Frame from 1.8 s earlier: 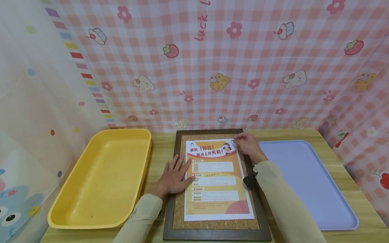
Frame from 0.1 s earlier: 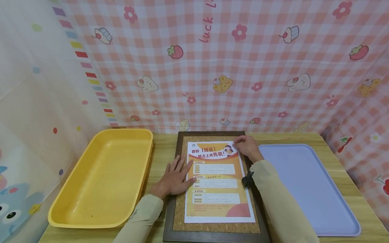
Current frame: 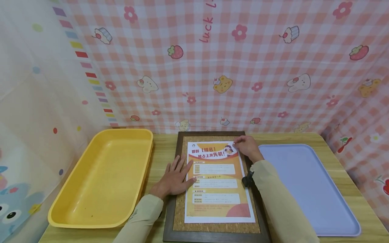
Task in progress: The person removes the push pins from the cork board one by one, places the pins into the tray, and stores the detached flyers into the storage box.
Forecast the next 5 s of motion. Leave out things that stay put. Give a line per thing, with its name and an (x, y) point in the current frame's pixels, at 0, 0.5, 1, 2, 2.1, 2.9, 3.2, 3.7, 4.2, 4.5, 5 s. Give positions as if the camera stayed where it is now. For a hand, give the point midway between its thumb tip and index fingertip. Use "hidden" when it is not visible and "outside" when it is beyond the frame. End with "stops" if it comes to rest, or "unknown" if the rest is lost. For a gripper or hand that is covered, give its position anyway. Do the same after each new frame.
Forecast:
silver push pin: (234, 143) (234, 143) (234, 143) (234, 144) (234, 144) (235, 144) (235, 144) (239, 146) (242, 147) (246, 148) (255, 149)
right hand: (231, 143) (232, 143) (232, 143) (233, 143) (233, 144) (232, 142) (233, 143) (235, 144) (238, 145) (243, 146) (252, 148)

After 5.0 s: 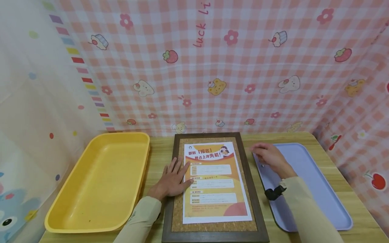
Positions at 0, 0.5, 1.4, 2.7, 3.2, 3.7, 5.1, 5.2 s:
silver push pin: (250, 149) (257, 152) (267, 158) (267, 163) stops
right hand: (247, 148) (254, 151) (263, 156) stops

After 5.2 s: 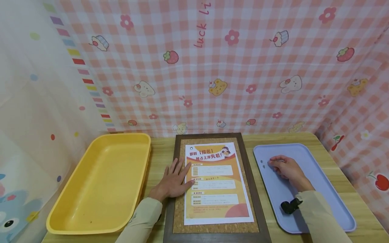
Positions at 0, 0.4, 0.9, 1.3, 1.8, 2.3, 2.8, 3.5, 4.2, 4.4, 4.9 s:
right hand: (265, 159) (264, 156) (255, 150) (244, 146) (230, 146) (216, 147) (204, 148) (193, 148) (190, 147) stops

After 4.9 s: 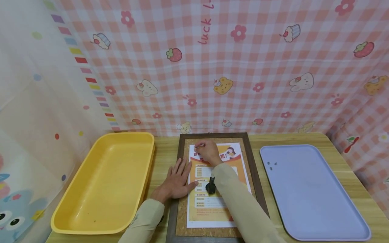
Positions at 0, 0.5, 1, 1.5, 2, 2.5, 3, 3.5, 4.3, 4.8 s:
silver push pin: (196, 148) (196, 148) (196, 148) (196, 148) (196, 148) (196, 148) (195, 148) (196, 148) (201, 148) (207, 149)
right hand: (194, 147) (195, 147) (195, 148) (195, 148) (195, 148) (195, 148) (196, 147) (196, 147) (199, 146) (206, 148)

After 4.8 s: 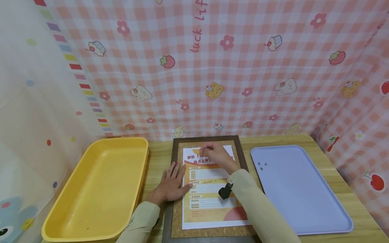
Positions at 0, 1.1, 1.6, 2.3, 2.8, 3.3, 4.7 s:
silver push pin: (200, 152) (224, 149) (233, 149) (250, 151) (260, 154) (263, 157) (263, 161)
right hand: (199, 150) (222, 148) (231, 148) (247, 149) (256, 152) (260, 155) (260, 158)

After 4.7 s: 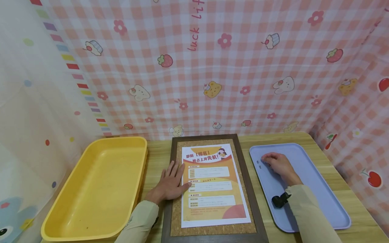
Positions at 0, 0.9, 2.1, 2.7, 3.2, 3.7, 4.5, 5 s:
right hand: (259, 157) (258, 157) (231, 144) (224, 144) (223, 144) (224, 145) (222, 143) (226, 146)

